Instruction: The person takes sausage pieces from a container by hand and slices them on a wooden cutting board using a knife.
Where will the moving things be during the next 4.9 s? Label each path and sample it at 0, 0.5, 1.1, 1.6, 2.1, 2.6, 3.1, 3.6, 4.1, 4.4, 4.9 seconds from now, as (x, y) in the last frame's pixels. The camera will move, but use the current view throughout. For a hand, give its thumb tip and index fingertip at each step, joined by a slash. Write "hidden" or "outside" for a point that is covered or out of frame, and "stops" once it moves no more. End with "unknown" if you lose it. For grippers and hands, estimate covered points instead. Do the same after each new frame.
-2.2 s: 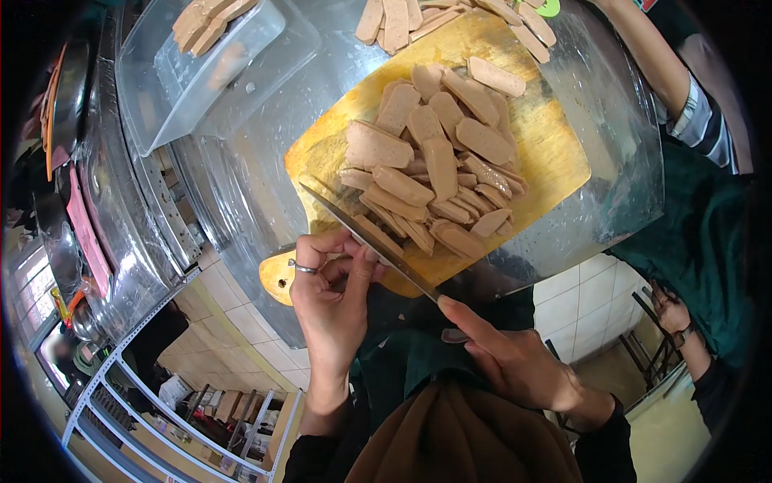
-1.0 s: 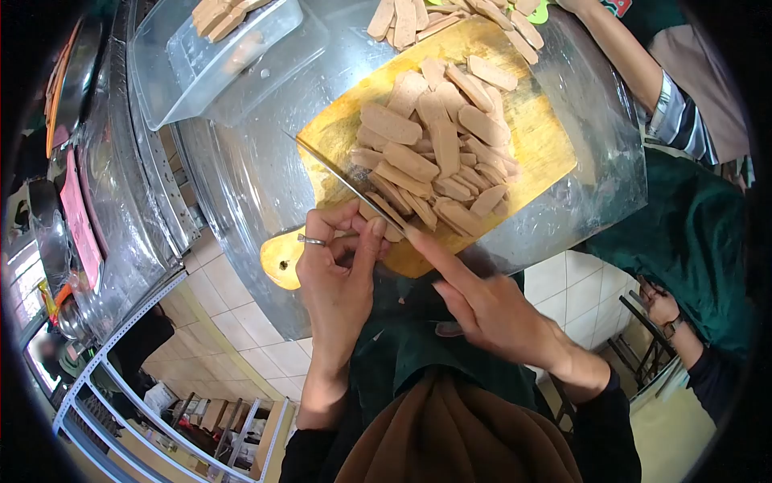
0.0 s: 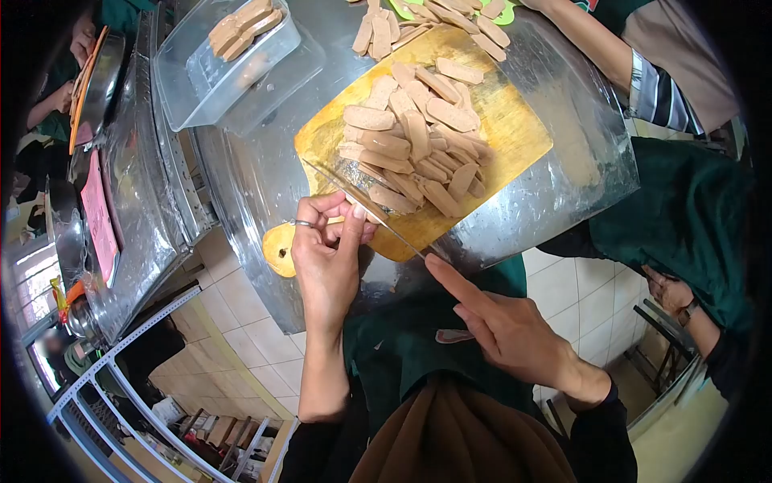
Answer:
kitchen knife with black handle: (384, 223) (384, 233) (351, 200) (340, 186) (355, 188) (374, 200) (364, 207) (415, 205) (469, 185) (475, 173) (460, 190)
sausage piece: (363, 208) (361, 216) (361, 210) (361, 205) (366, 206) (364, 204) (365, 209) (367, 187) hidden hidden hidden
left hand: (358, 207)/(344, 199) (354, 208)/(344, 201) (357, 211)/(343, 205) (359, 208)/(348, 200) (361, 207)/(350, 200) (359, 202)/(349, 196) (354, 206)/(344, 200) (356, 187)/(345, 176) (196, 85)/(195, 80) (252, 66)/(245, 62) (252, 60)/(243, 61)
right hand: (463, 314)/(439, 262) (464, 326)/(438, 267) (428, 289)/(399, 221) (418, 268)/(394, 213) (428, 271)/(402, 213) (441, 262)/(417, 206) (441, 272)/(408, 222) (476, 272)/(447, 207) (517, 277)/(506, 208) (519, 269)/(511, 201) (506, 283)/(495, 212)

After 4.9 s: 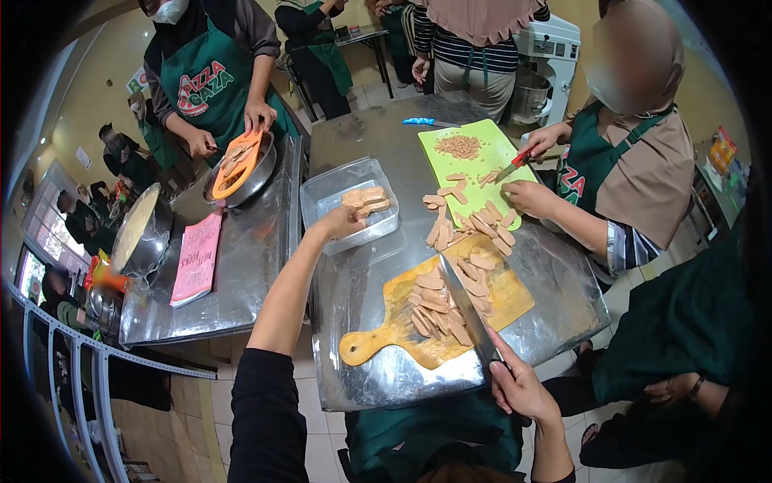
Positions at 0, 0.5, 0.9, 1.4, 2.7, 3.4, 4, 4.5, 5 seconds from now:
kitchen knife with black handle: (469, 318) (468, 322) (466, 326) (467, 326) (427, 339) (433, 338) stops
sausage piece: hidden hidden hidden hidden hidden hidden (341, 225) (375, 272) (414, 320)
left hand: (364, 226)/(356, 223) (361, 228)/(361, 222) (352, 219)/(351, 215) (348, 227)/(347, 219) (332, 203)/(323, 207) (338, 203)/(328, 211) (344, 209)/(337, 217) (378, 244)/(375, 248) (390, 315)/(390, 310)
right hand: (492, 369)/(488, 332) (492, 379)/(487, 343) (488, 382)/(484, 345) (487, 384)/(485, 347) (456, 381)/(449, 345) stops

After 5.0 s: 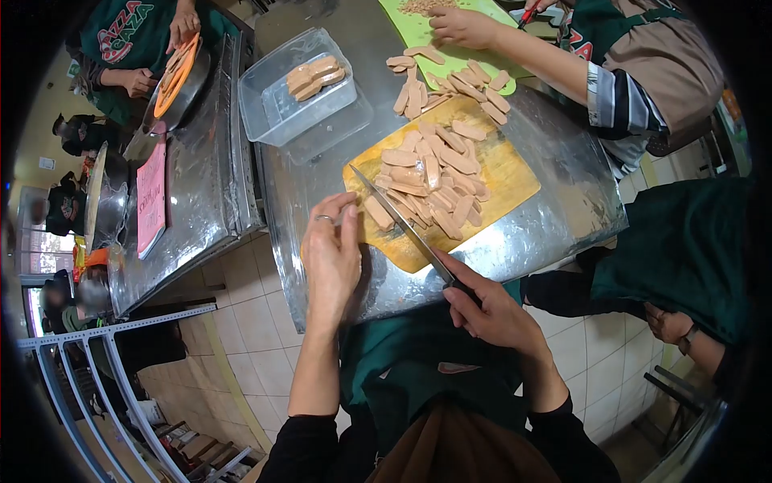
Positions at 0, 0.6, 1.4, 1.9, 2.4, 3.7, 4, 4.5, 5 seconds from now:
kitchen knife with black handle: (413, 235) (413, 235) (426, 247) (409, 258) (408, 263) (391, 253) (383, 227) (384, 225) (394, 228)
sausage piece: (378, 213) (378, 215) (388, 236) stops
left hand: (348, 208)/(350, 201) (376, 214)/(364, 204) (385, 237)/(373, 228) (383, 239)/(371, 230) (384, 239)/(369, 228) (382, 250)/(370, 233) (383, 249)/(372, 233) (386, 247)/(373, 230) (386, 244)/(375, 229)
right hand: (448, 298)/(435, 251) (449, 294)/(435, 249) (464, 312)/(455, 266) (459, 341)/(449, 289) (463, 352)/(446, 286) (442, 327)/(424, 273) (428, 304)/(416, 246) (424, 292)/(416, 239) (437, 291)/(428, 238)

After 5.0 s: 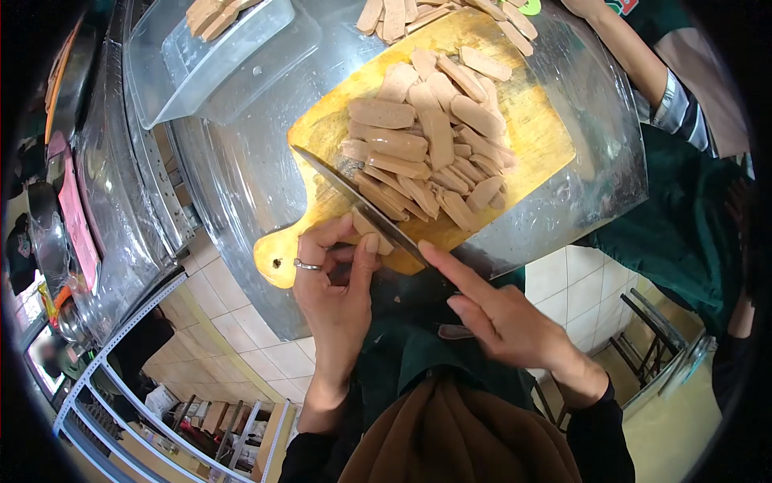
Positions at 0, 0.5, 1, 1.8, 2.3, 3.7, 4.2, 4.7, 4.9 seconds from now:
kitchen knife with black handle: (380, 222) (385, 243) (379, 250) (357, 226) (343, 202) (459, 203) (432, 211) (449, 183) (451, 166)
sausage piece: (372, 232) (369, 236) (368, 244) (366, 235) (366, 229) (336, 165) stops
stack of sausage pieces: (217, 14) (217, 14) (217, 14) (217, 14) (217, 14) (217, 14) (217, 14) (217, 14) (229, 0)
left hand: (371, 243)/(351, 222) (366, 238)/(352, 224) (362, 239)/(348, 222) (366, 241)/(349, 225) (369, 242)/(352, 221) (358, 243)/(333, 210) (328, 175)/(310, 154) (191, 19)/(180, 9) (219, 7)/outside
right hand: (450, 309)/(436, 240) (461, 345)/(444, 283) (455, 355)/(437, 296) (434, 328)/(410, 264) (407, 298)/(389, 232) (507, 290)/(486, 223) (492, 310)/(476, 240) (500, 296)/(492, 222) (504, 289)/(498, 207)

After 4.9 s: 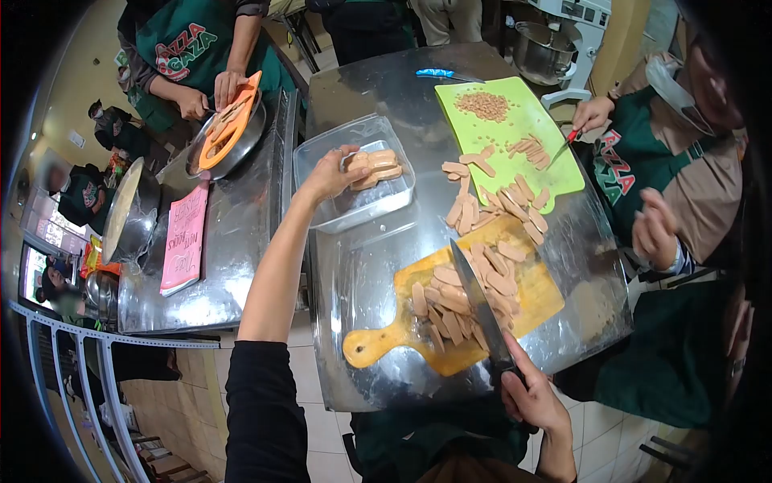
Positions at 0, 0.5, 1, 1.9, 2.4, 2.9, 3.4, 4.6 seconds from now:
kitchen knife with black handle: (481, 308) (485, 296) (477, 297) (470, 312) (474, 314) (429, 344) (450, 329) (451, 344)
sausage piece: hidden hidden hidden hidden (367, 148) (340, 196) (425, 337) (416, 340)
left hand: (369, 172)/(356, 148) (379, 178)/(363, 158) (382, 178)/(355, 161) (393, 161)/(373, 147) (375, 142)/(373, 142) (340, 173)/(342, 166) (427, 325)/(421, 313) (414, 340)/(401, 330)
right hand: (503, 380)/(505, 333) (502, 362)/(504, 317) (495, 369)/(498, 323) (489, 381)/(490, 336) (493, 384)/(496, 336) (447, 407)/(448, 360) (468, 392)/(473, 349) (474, 403)/(469, 363)

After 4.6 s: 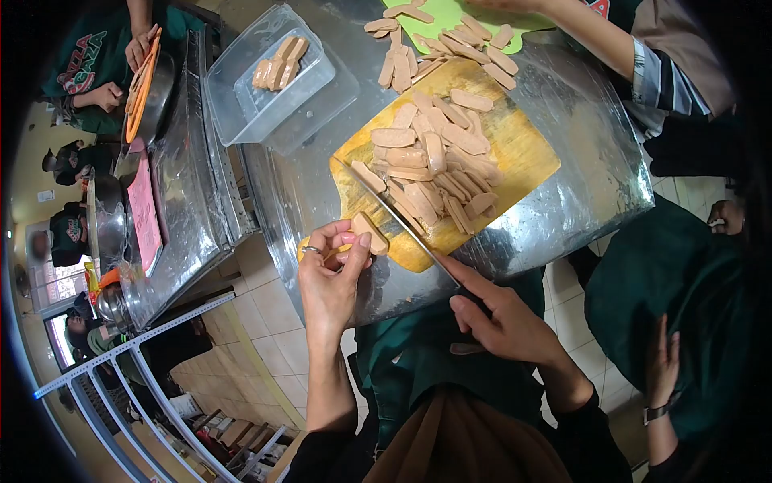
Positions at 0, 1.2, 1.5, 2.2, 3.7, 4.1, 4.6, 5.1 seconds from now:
kitchen knife with black handle: (410, 233) (416, 244) (394, 232) (405, 259) (385, 236) (369, 219) (371, 212) (395, 213)
sausage piece: (369, 234) (383, 230) (383, 234) (382, 235) (380, 237) (383, 235) stops
left hand: (364, 235)/(351, 226) (380, 237)/(366, 219) (381, 241)/(367, 220) (381, 239)/(366, 222) (383, 239)/(370, 224) (386, 241)/(372, 227) (387, 239)/(374, 229) (381, 234)/(371, 225)
right hand: (454, 309)/(440, 255) (476, 332)/(462, 268) (466, 308)/(443, 248) (466, 351)/(450, 296) (442, 320)/(427, 260) (427, 303)/(411, 241) (427, 292)/(413, 233) (446, 279)/(430, 225)

